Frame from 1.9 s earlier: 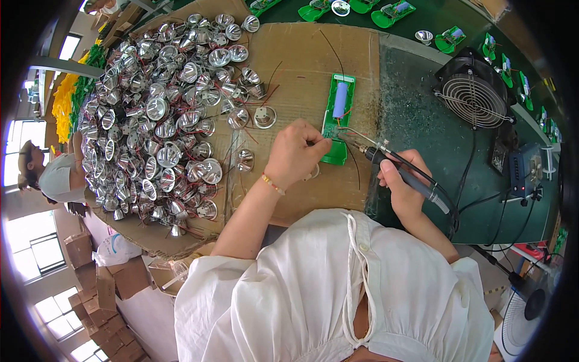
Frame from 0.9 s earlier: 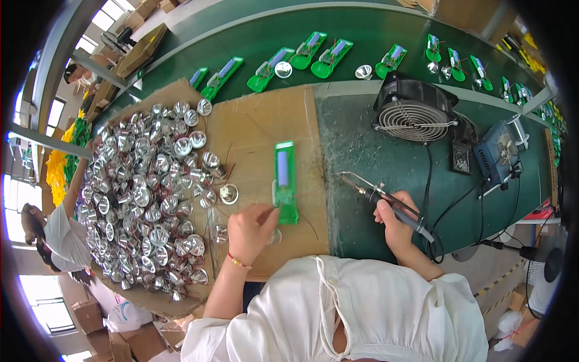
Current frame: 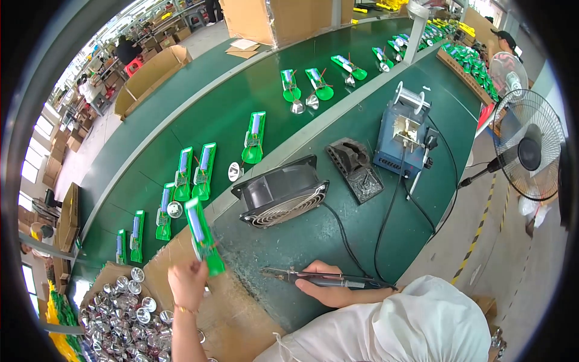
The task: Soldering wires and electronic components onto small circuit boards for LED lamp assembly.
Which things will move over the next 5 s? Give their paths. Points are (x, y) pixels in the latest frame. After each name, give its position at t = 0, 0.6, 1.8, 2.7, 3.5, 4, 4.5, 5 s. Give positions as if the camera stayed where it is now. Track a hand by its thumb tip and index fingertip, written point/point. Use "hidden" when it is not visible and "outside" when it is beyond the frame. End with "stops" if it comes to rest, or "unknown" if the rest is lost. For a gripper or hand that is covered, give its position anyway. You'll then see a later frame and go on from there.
soldering iron with solder feeder: (321, 279) (320, 283) (317, 276) (318, 273) (294, 311) stops
green lamp housing with battery: (204, 235) (232, 158) stops
green lamp housing with battery: (184, 174) (187, 164) (226, 312) stops
silver reflector with wires: (204, 290) (220, 195) stops
silver reflector with wires: hidden hidden hidden (229, 355) (246, 348) stops
left hand: (204, 261)/(200, 268) (199, 167)/(194, 159) (217, 338)/(198, 331) (220, 335)/(217, 329) (237, 325)/(238, 329) (236, 324)/(238, 329) (234, 324)/(236, 329) (240, 324)/(239, 326)
right hand: (297, 282)/(302, 277) (295, 287)/(300, 281) (295, 278)/(299, 276) (301, 275)/(304, 271) (278, 316)/(282, 308) (274, 316)/(278, 309) (280, 313)/(284, 306) (280, 315)/(284, 309)

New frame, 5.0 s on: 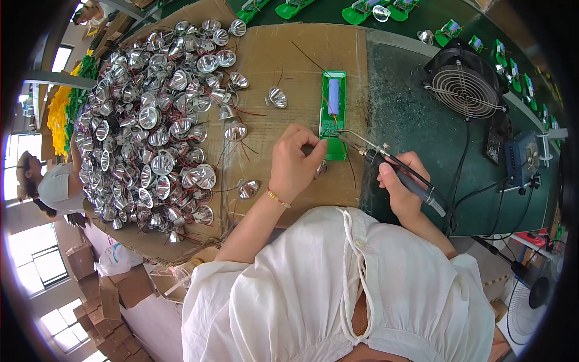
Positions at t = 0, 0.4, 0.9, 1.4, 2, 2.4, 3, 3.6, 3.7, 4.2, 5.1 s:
soldering iron with solder feeder: (401, 174) (410, 172) (426, 166) (422, 171) (419, 164) (421, 159) (423, 155) (429, 161) (430, 162) (403, 165) (392, 155)
green lamp housing with battery: (333, 115) (333, 115) (337, 111) outside outside stops
green lamp housing with battery: (362, 10) (362, 10) (362, 10) (362, 10) (346, 60) (328, 102) stops
silver reflector with wires: (320, 168) (321, 167) (329, 164) (341, 79) (347, 6) stops
silver reflector with wires: (276, 98) (276, 98) (276, 98) (276, 98) (281, 106) (283, 110) (290, 134) (297, 158) (305, 160) (307, 162) (314, 158)
left hand: (323, 142)/(318, 143) (323, 140)/(316, 142) (318, 142)/(309, 142) (337, 5)/outside (320, 79)/(316, 73) (292, 124)/(284, 108) (285, 134)/(287, 125) (294, 129)/(290, 128) (302, 127)/(299, 130) (313, 128)/(310, 134) (314, 128)/(308, 132)
right hand: (383, 164)/(388, 162) (393, 160)/(397, 159) (413, 155)/(416, 156) (404, 156)/(410, 157) (404, 152)/(408, 152) (407, 149)/(411, 152) (412, 145)/(415, 148) (416, 149)/(419, 148) (416, 151)/(419, 148) (380, 155)/(387, 151) (372, 144)/(379, 142)

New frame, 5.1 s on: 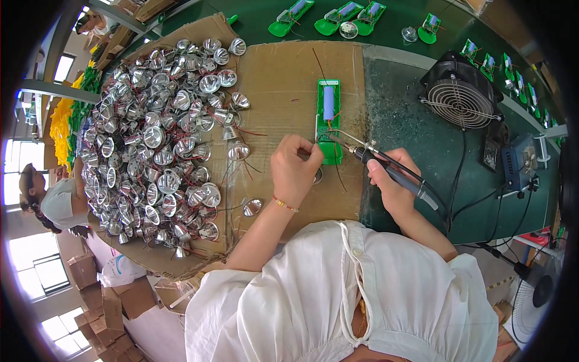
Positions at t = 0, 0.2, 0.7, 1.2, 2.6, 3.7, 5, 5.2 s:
soldering iron with solder feeder: (392, 171) (394, 170) (397, 173) (402, 176) (416, 180) (406, 184) (421, 178) (421, 179)
green lamp housing with battery: (328, 121) (328, 121) (328, 121) (328, 121) (334, 114) (437, 38) stops
green lamp housing with battery: (338, 17) (338, 17) (338, 17) (338, 17) (338, 17) (355, 49) (328, 118) (328, 118)
silver reflector with wires: (316, 176) (317, 175) (317, 175) (312, 174) (326, 176) (420, 52) stops
silver reflector with wires: (252, 207) (252, 207) (252, 207) (252, 207) hidden hidden (277, 185) hidden
left hand: (316, 146)/(310, 151) (316, 146)/(309, 150) (315, 145)/(309, 149) (311, 144)/(306, 150) (313, 142)/(308, 146) (328, 60)/(323, 64) (278, 164)/(276, 161) (299, 145)/(296, 146)
right hand: (372, 161)/(378, 159) (371, 160)/(378, 161) (375, 160)/(381, 159) (381, 164)/(386, 161) (404, 172)/(407, 172) (391, 174)/(397, 175) (409, 166)/(411, 169) (403, 171)/(409, 167)

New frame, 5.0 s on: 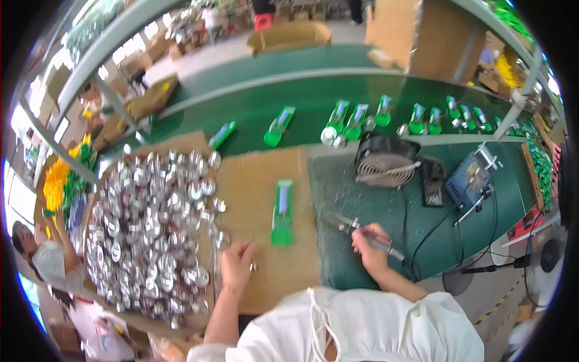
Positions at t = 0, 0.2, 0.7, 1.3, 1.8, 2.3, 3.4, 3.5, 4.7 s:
soldering iron with solder feeder: (369, 238) (365, 237) (343, 240) (342, 233) (358, 235) (368, 229) (348, 241) (347, 240) (382, 229)
silver reflector with wires: (253, 267) hidden hidden hidden (270, 258) stops
left hand: (252, 250)/(250, 249) (266, 235)/(264, 235) (278, 229)/(276, 232) (277, 227)/(275, 232) (268, 226)/(264, 226) (256, 235)/(254, 240) (276, 230)/(275, 233) (279, 229)/(277, 232) (284, 227)/(281, 228)
right hand: (356, 232)/(360, 234) (348, 236)/(353, 232) (322, 236)/(329, 234) (323, 228)/(329, 227) (342, 230)/(347, 227) (351, 222)/(355, 219) (328, 238)/(334, 235) (326, 238)/(332, 235) (375, 227)/(378, 229)

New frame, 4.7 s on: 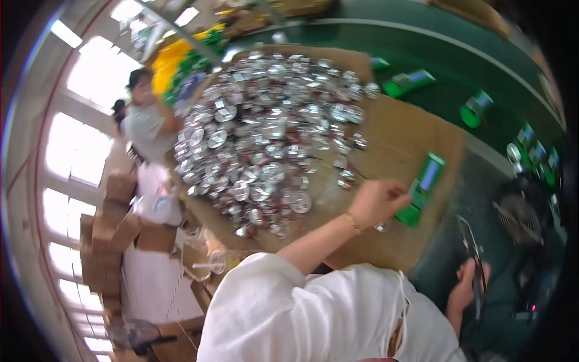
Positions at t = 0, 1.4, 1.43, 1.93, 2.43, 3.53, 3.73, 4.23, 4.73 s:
soldering iron with solder feeder: (476, 267) (465, 266) (464, 267) (474, 263) (476, 259) (473, 267) (478, 266) (467, 277) (441, 258)
green lamp housing with battery: (422, 188) (514, 151) stops
green lamp housing with battery: (476, 109) (426, 180) (421, 188) (409, 197) stops
silver reflector with wires: (381, 225) (492, 146) stops
silver reflector with wires: (346, 179) (346, 179) (346, 179) (354, 181) (360, 182) hidden hidden (358, 226) (373, 232)
silver reflector with wires: hidden hidden hidden (372, 167) (387, 158) stops
left hand: (409, 201)/(404, 199) (398, 182)/(393, 179) (391, 189)/(387, 182) (364, 181)/(358, 165) (368, 182)/(366, 169) (360, 191)/(359, 189) (366, 192)/(366, 184) (378, 206)/(376, 205) (393, 207)/(386, 207)
right hand: (473, 261)/(473, 263) (456, 254)/(460, 257) (457, 254)/(461, 257) (468, 246)/(470, 249) (471, 243)/(473, 246) (470, 254)/(471, 255) (476, 253)/(477, 254) (457, 261)/(461, 258) (427, 244)/(433, 243)

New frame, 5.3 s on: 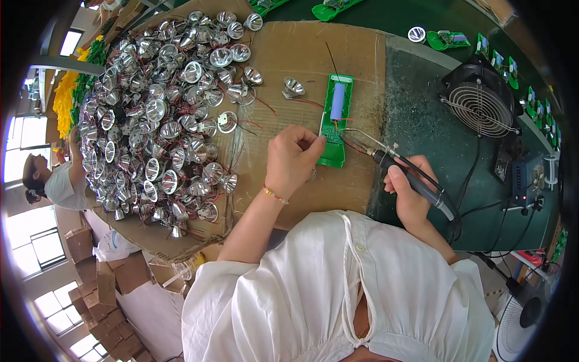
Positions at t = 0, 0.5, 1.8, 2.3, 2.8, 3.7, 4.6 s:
soldering iron with solder feeder: (413, 180) (418, 185) (407, 184) (405, 183) (410, 183) (429, 179) (441, 182)
green lamp housing with battery: (335, 6) (335, 6) (335, 6) (335, 6) (335, 6) (370, 6) (346, 128)
silver reflector with wires: (311, 174) hidden hidden hidden hidden (400, 43) (400, 43)
left hand: (322, 137)/(313, 142) (308, 168)/(316, 145) (318, 142)/(312, 144) (319, 142)/(311, 143) (319, 143)/(311, 143) (359, 26)/(344, 21) (315, 114)/(311, 109)
right hand: (393, 167)/(397, 162) (396, 171)/(401, 166) (386, 173)/(392, 167) (384, 172)/(390, 166) (391, 171)/(397, 166) (417, 169)/(421, 169) (431, 168)/(433, 167)

